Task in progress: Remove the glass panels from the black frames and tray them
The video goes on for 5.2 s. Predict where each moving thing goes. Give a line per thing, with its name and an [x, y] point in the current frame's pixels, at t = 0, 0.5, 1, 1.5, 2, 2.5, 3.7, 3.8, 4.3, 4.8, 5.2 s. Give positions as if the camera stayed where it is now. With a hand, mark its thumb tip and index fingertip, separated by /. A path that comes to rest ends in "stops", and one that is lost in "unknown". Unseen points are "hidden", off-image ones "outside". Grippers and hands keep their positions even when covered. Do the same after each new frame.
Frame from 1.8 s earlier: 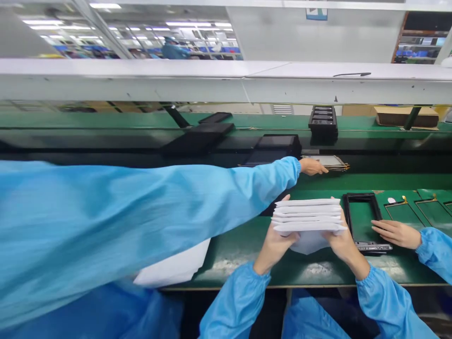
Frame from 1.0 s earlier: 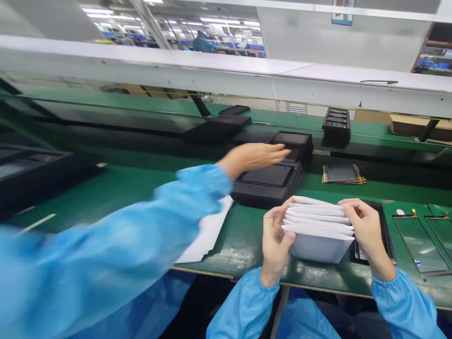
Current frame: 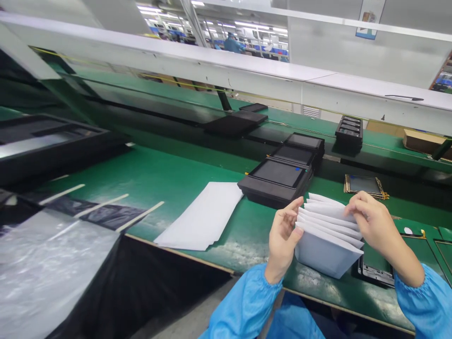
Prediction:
stack of white foam sleeves: [328, 235] [327, 236] [325, 239] [326, 234] [321, 227] [316, 225] [312, 242] [313, 239] [316, 235] [323, 224] [326, 203]
left hand: [301, 227]/[296, 219] [306, 218]/[304, 219] [304, 212]/[306, 216] [301, 203]/[302, 205] [299, 201]/[300, 205] [291, 199]/[294, 203] [300, 199]/[300, 200] [298, 210]/[299, 192] [312, 215]/[309, 193] [326, 214]/[327, 196] [323, 202]/[318, 191]
right hand: [354, 210]/[342, 219] [345, 217]/[338, 224] [348, 220]/[340, 212] [354, 207]/[350, 217] [348, 218]/[338, 219] [342, 210]/[338, 216] [328, 221]/[330, 228] [329, 218]/[330, 225] [331, 217]/[333, 220] [339, 203]/[339, 206] [337, 193]/[336, 196]

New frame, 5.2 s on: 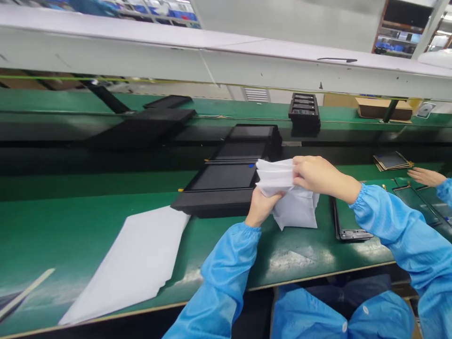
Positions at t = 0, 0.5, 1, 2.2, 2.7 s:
stack of white foam sleeves: [290, 193] [296, 187] [304, 182] [289, 204] [288, 206]
left hand: [287, 192]/[280, 182] [294, 183]/[287, 173] [302, 179]/[295, 168] [286, 215]/[272, 187] [288, 227]/[276, 188]
right hand: [296, 180]/[297, 183] [300, 176]/[302, 177] [310, 172]/[311, 173] [304, 197]/[305, 199] [302, 189]/[300, 196]

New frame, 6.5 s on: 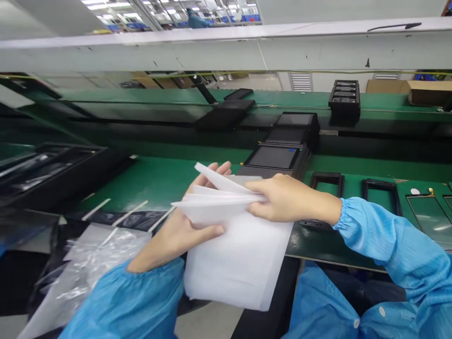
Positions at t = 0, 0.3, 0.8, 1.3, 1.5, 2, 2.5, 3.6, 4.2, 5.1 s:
stack of white foam sleeves: [237, 240] [233, 216] [212, 207] [219, 200] stops
stack of black frames: [382, 196] [382, 196] [382, 196] [382, 196] [382, 196] [384, 206] [374, 213] [379, 208] [374, 203] [374, 203]
stack of black frames: [325, 193] [325, 193] [321, 202] [323, 202] [324, 206] [331, 204] [325, 207] [325, 201] stops
single black frame: hidden hidden hidden hidden hidden hidden hidden [419, 210] [403, 224] [371, 221]
left hand: [234, 220]/[223, 165] [219, 198]/[214, 179] [220, 181]/[216, 175] [196, 184]/[188, 169] [279, 220]/[288, 206] [323, 221]/[328, 225] [313, 206]/[312, 213] [315, 198]/[313, 203] [325, 180]/[329, 166] [360, 193]/[364, 186]
right hand: [248, 209]/[247, 206] [264, 185]/[255, 179] [338, 207]/[330, 210] [325, 219]/[325, 220] [315, 229]/[314, 217] [384, 236]/[378, 216] [375, 255]/[369, 241] [390, 210]/[384, 208] [385, 207]/[387, 197] [393, 205]/[392, 199]

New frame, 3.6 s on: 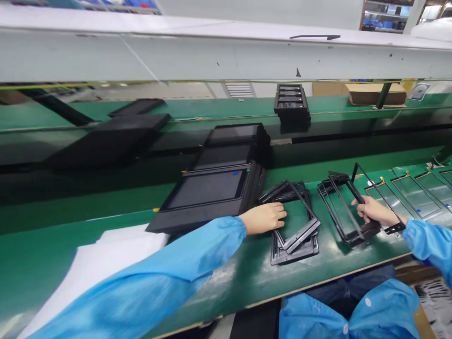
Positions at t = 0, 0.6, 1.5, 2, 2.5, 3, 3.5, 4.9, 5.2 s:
single black frame: [378, 200] [369, 216] [342, 225] [351, 230] [353, 233] [363, 232] [333, 247] [343, 281] [359, 270]
black-bordered glass panel: [386, 198] [386, 198] [386, 198] [394, 205] [429, 232] [392, 252] [409, 249] [411, 249] [381, 258]
left hand: [280, 221]/[279, 227] [287, 197]/[288, 180] [326, 201]/[329, 192] [337, 202]/[331, 195] [338, 217]/[334, 203] [342, 219]/[336, 203] [346, 247]/[336, 238] [348, 258]/[355, 229] [343, 241]/[339, 222]
right hand: [356, 207]/[350, 207] [351, 206]/[351, 196] [357, 203]/[355, 196] [376, 220]/[379, 208] [449, 252]/[441, 243] [402, 243]/[402, 222] [409, 242]/[405, 243] [410, 239]/[406, 223] [388, 248]/[383, 227]

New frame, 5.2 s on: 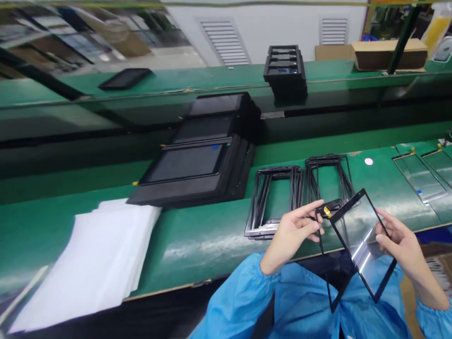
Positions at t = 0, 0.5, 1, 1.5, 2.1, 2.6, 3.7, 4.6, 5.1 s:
single black frame: [339, 254] [337, 235] [339, 236] [343, 240] [346, 238] [346, 236] [346, 254] [341, 237] [345, 255]
black-bordered glass panel: [364, 245] [360, 250] [360, 251] [355, 242] [349, 240] [348, 237] [346, 254] [340, 238] [344, 255]
left hand: [324, 224]/[324, 203] [319, 219]/[319, 200] [320, 219]/[319, 200] [322, 220]/[323, 201] [322, 217]/[321, 196] [322, 214]/[321, 195] [329, 231]/[333, 212] [315, 218]/[312, 204] [346, 238]/[356, 223]
right hand: [375, 234]/[375, 211] [372, 236]/[371, 213] [373, 239]/[375, 214] [372, 239]/[378, 211] [366, 237]/[371, 211] [366, 238]/[371, 212] [362, 220]/[351, 226] [377, 219]/[372, 216] [355, 235]/[346, 211]

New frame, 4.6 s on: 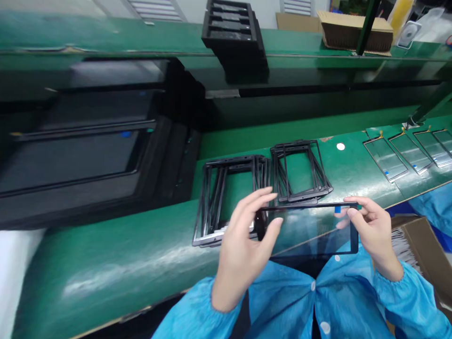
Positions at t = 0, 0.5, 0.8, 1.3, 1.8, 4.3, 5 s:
single black frame: [307, 232] [312, 251] [310, 250] [317, 245] [310, 228] [20, 160] [20, 160]
black-bordered glass panel: [307, 232] [312, 251] [310, 250] [317, 245] [310, 228] [19, 158] [19, 158]
black-bordered glass panel: [385, 158] [385, 158] [385, 158] [385, 158] [385, 158] [374, 197] [369, 218]
single black frame: hidden hidden hidden hidden hidden [229, 200] [311, 178]
left hand: [280, 214]/[277, 198] [315, 229]/[327, 211] [296, 214]/[303, 199] [299, 221]/[302, 201] [273, 208]/[274, 200] [236, 160]/[245, 157] [291, 153]/[290, 136]
right hand: [347, 205]/[343, 202] [324, 225]/[316, 201] [342, 196]/[327, 199] [330, 203]/[325, 222] [362, 198]/[349, 194] [369, 216]/[373, 197] [375, 210]/[383, 190]

